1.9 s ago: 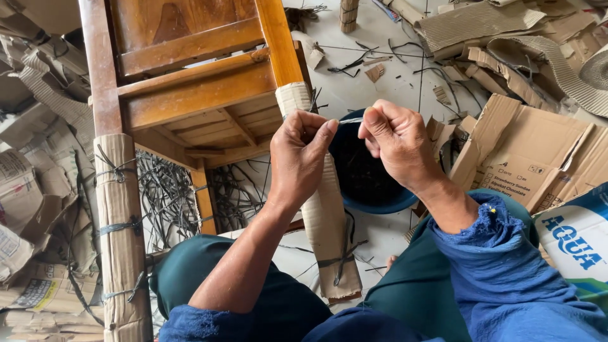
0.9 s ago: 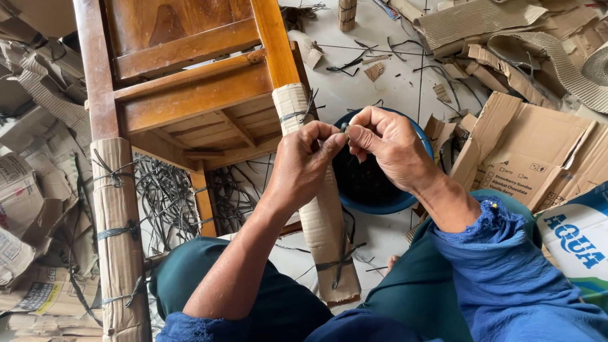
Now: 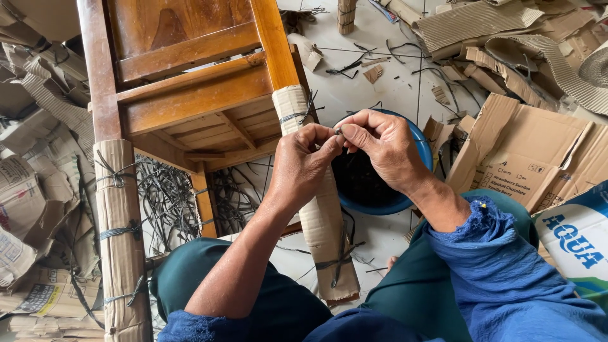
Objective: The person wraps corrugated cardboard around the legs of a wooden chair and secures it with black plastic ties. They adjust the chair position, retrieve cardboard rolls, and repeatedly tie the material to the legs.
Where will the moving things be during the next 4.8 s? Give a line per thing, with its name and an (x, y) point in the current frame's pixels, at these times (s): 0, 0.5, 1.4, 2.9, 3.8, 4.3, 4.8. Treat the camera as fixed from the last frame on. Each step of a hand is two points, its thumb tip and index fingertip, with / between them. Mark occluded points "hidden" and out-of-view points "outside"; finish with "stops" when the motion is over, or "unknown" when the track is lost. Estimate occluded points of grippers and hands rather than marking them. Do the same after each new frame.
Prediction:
black plastic tie strip: (339, 131) (341, 130) (344, 135) (354, 136) (305, 145) (302, 151) (303, 150)
left hand: (344, 137)/(342, 140) (349, 133)/(351, 133) (346, 141)/(346, 137) (337, 145)/(344, 155) (278, 145)/(282, 154) (291, 161)/(299, 167) (280, 149)/(281, 167)
right hand: (344, 126)/(340, 128) (347, 127)/(346, 122) (349, 123)/(344, 129) (367, 110)/(373, 123) (337, 141)/(338, 159) (307, 185)/(306, 195) (326, 140)/(319, 125)

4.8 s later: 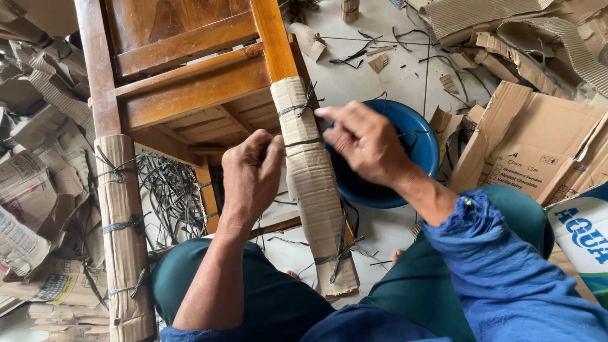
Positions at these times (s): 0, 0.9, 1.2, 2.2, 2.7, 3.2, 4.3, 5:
black plastic tie strip: (302, 143) (299, 143) (307, 145) (300, 151) (317, 149) (317, 145) (323, 154) (332, 159)
left hand: (278, 142)/(280, 160) (290, 153)/(294, 138) (294, 142)/(295, 149) (284, 167)/(287, 175) (315, 153)/(320, 154) (311, 163)/(317, 156) (318, 162)/(308, 172) (318, 164)/(318, 153)
right hand: (326, 132)/(318, 117) (301, 130)/(303, 143) (317, 117)/(311, 127) (335, 149)/(336, 163) (316, 146)/(321, 143) (317, 135)/(314, 136) (331, 139)/(332, 152) (349, 151)/(350, 168)

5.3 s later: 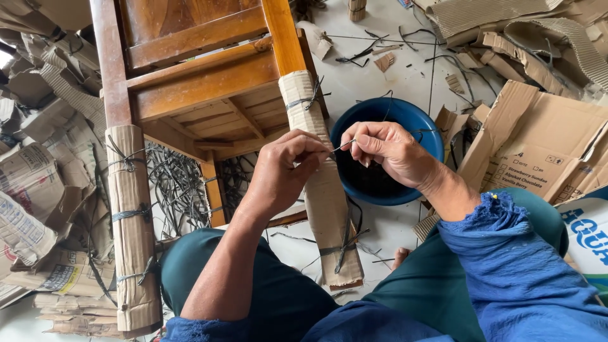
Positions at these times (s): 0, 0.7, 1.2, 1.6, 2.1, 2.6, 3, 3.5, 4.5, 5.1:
black plastic tie strip: (336, 150) (326, 159) (314, 160) (314, 162) (317, 160) (321, 155) (322, 148) (333, 145) (350, 150) (335, 142)
left hand: (326, 156)/(330, 149) (308, 152)/(314, 157) (302, 150)/(306, 121) (310, 175)/(311, 159) (309, 162)/(308, 163) (313, 159)/(317, 156) (318, 150)/(321, 152) (327, 150)/(332, 153) (341, 158)/(345, 155) (331, 146)/(332, 145)
right hand: (358, 136)/(357, 157) (334, 131)/(351, 161) (322, 152)/(342, 157) (321, 153)/(342, 157) (320, 152)/(341, 157) (321, 152)/(342, 159) (322, 147)/(342, 162) (336, 133)/(347, 157) (341, 116)/(344, 134) (337, 137)/(337, 142)

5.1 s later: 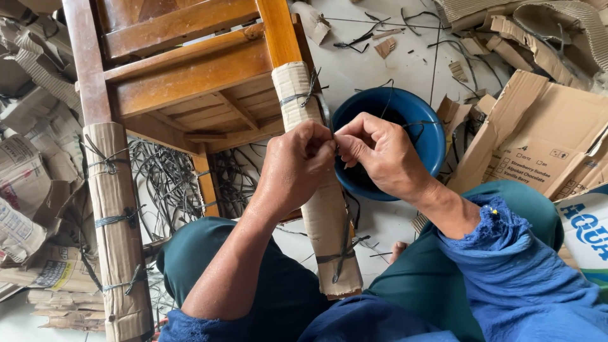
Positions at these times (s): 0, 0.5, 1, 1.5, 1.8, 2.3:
black plastic tie strip: (333, 143) (327, 143) (328, 156) (328, 158) (329, 153) (317, 163)
left hand: (329, 147)/(331, 145) (321, 141)/(325, 139) (320, 162)/(295, 92) (325, 163)/(330, 155) (326, 158)/(324, 159) (300, 176)/(298, 179)
right hand: (336, 138)/(336, 141) (329, 150)/(329, 136) (328, 147)/(333, 151) (331, 146)/(334, 160) (328, 145)/(330, 157) (336, 140)/(341, 157)

